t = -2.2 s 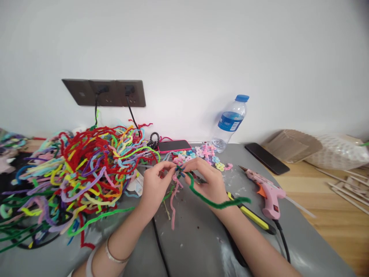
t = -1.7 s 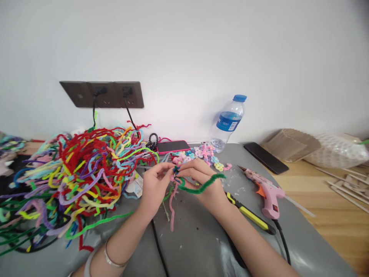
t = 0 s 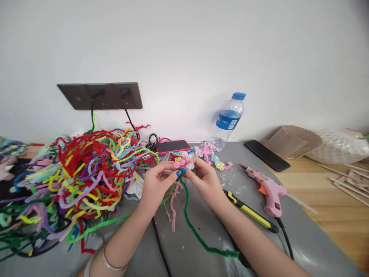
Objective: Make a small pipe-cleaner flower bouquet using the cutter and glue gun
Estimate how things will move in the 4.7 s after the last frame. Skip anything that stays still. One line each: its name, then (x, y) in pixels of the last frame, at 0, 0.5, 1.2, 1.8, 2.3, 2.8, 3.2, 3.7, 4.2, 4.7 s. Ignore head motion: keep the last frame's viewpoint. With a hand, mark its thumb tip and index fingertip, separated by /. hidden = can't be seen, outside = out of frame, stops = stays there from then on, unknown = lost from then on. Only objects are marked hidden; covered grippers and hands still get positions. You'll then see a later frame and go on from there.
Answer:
left hand: (179, 171)/(179, 169) (180, 171)/(180, 170) (183, 176)/(178, 176) (183, 182)/(178, 182) (184, 185)/(182, 179) (182, 177)/(183, 176) (182, 181)/(183, 180) (178, 176)/(180, 177) (183, 175)/(181, 173) (182, 174)/(178, 168)
right hand: (182, 168)/(187, 172) (182, 168)/(185, 171) (180, 171)/(181, 169) (180, 176)/(180, 175) (182, 171)/(183, 173) (191, 166)/(188, 170) (190, 171)/(186, 175) (184, 172)/(185, 176) (186, 164)/(188, 174) (188, 161)/(188, 163)

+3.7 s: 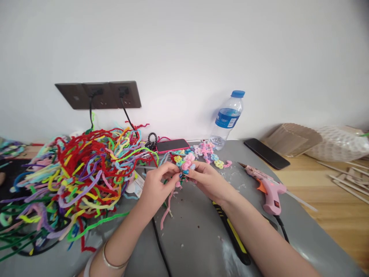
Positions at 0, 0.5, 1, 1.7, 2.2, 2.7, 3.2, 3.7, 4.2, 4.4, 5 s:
left hand: (177, 175)/(179, 176) (182, 174)/(180, 172) (180, 173)/(177, 166) (178, 171)/(176, 168) (173, 166)/(172, 165) (177, 173)/(175, 173) (174, 172)/(172, 170) (180, 171)/(175, 171) (180, 169)/(178, 170) (183, 171)/(181, 172) (183, 172)/(180, 172)
right hand: (183, 171)/(184, 175) (184, 162)/(186, 172) (187, 160)/(187, 162) (182, 167)/(184, 169) (187, 161)/(181, 172) (196, 154)/(192, 156) (208, 146)/(205, 150) (201, 151)/(202, 152) (190, 166)/(186, 173) (190, 169)/(187, 175) (186, 167)/(190, 170)

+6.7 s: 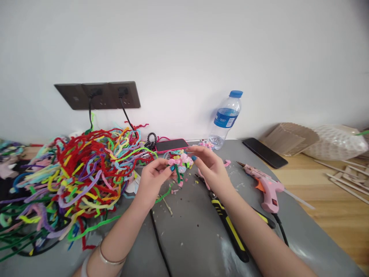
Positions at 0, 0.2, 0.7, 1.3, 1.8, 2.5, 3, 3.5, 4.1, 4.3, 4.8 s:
pink pipe-cleaner flower sprig with green stem: (180, 165) (181, 162) (172, 164) (172, 163) (180, 164) (182, 163) (184, 163) stops
left hand: (175, 166)/(172, 165) (173, 168)/(170, 167) (167, 164)/(165, 165) (166, 161)/(164, 161) (174, 167)/(172, 164) (175, 169)/(173, 168) (172, 169)/(172, 167) (173, 168)/(175, 166) (176, 169)/(176, 169) (176, 170)/(177, 167) (181, 171)/(178, 168)
right hand: (192, 157)/(189, 152) (191, 161)/(191, 170) (178, 189)/(183, 194) (177, 174)/(183, 180) (182, 168)/(183, 164) (181, 167)/(183, 161) (183, 162)/(181, 165) (182, 167)/(185, 165) (184, 165)/(182, 165) (184, 166)/(182, 165) (182, 169)/(180, 166)

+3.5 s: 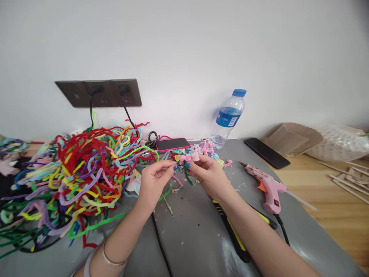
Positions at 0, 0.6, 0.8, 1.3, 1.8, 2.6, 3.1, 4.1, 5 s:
pink pipe-cleaner flower sprig with green stem: (187, 162) (187, 162) (187, 163) (186, 164) (185, 165) (184, 166) (177, 163) (174, 162) (174, 160)
left hand: (174, 167)/(177, 165) (177, 168)/(178, 168) (177, 169)/(178, 166) (182, 170)/(180, 167) (182, 168)/(178, 170) (180, 168)/(175, 170) (176, 167)/(171, 169) (173, 166)/(169, 169) (171, 165)/(166, 168)
right hand: (184, 166)/(187, 164) (185, 164)/(183, 164) (186, 165)/(183, 164) (184, 168)/(182, 165) (181, 171)/(182, 164) (182, 176)/(177, 164) (182, 170)/(183, 173) (183, 169)/(177, 166) (180, 177)/(175, 168)

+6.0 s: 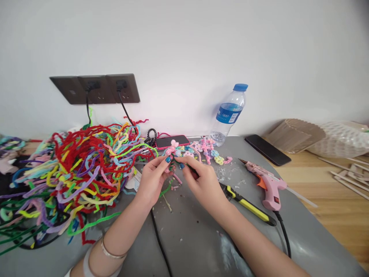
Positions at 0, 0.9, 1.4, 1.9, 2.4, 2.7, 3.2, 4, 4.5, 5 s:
pink pipe-cleaner flower sprig with green stem: (173, 153) (171, 155) (172, 155) (180, 162) (187, 170) (187, 170) (182, 165) stops
left hand: (172, 159)/(170, 158) (174, 159)/(172, 158) (171, 159)/(170, 158) (180, 166)/(179, 166) (185, 174)/(182, 176) (184, 175)/(183, 176) (180, 165)/(180, 166) (182, 169)/(180, 169) (182, 168)/(180, 168) (183, 168)/(176, 165)
right hand: (185, 167)/(174, 162) (184, 168)/(177, 167) (181, 165)/(188, 176) (186, 160)/(185, 165) (186, 161)/(190, 167) (189, 157)/(199, 167) (184, 159)/(192, 169) (210, 142)/(203, 145) (189, 164)/(188, 166) (188, 166)/(187, 168)

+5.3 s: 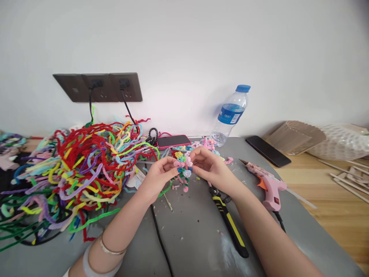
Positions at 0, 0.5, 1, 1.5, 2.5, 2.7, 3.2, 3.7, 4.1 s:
pink pipe-cleaner flower sprig with green stem: (184, 167) (181, 163) (176, 164) (176, 163) (175, 162) (176, 158) (180, 169) (185, 167) (185, 168)
left hand: (184, 167)/(179, 165) (180, 163)/(174, 164) (178, 163)/(174, 162) (177, 164)/(172, 163) (170, 156)/(163, 157) (174, 159)/(167, 160) (182, 165)/(174, 166) (182, 166)/(181, 160) (180, 169)/(181, 167)
right hand: (189, 166)/(191, 163) (192, 163)/(188, 153) (178, 170)/(178, 169) (182, 166)/(182, 172) (199, 171)/(200, 173) (207, 157)/(207, 161) (187, 165)/(185, 158) (190, 162)/(187, 166) (189, 163)/(189, 166)

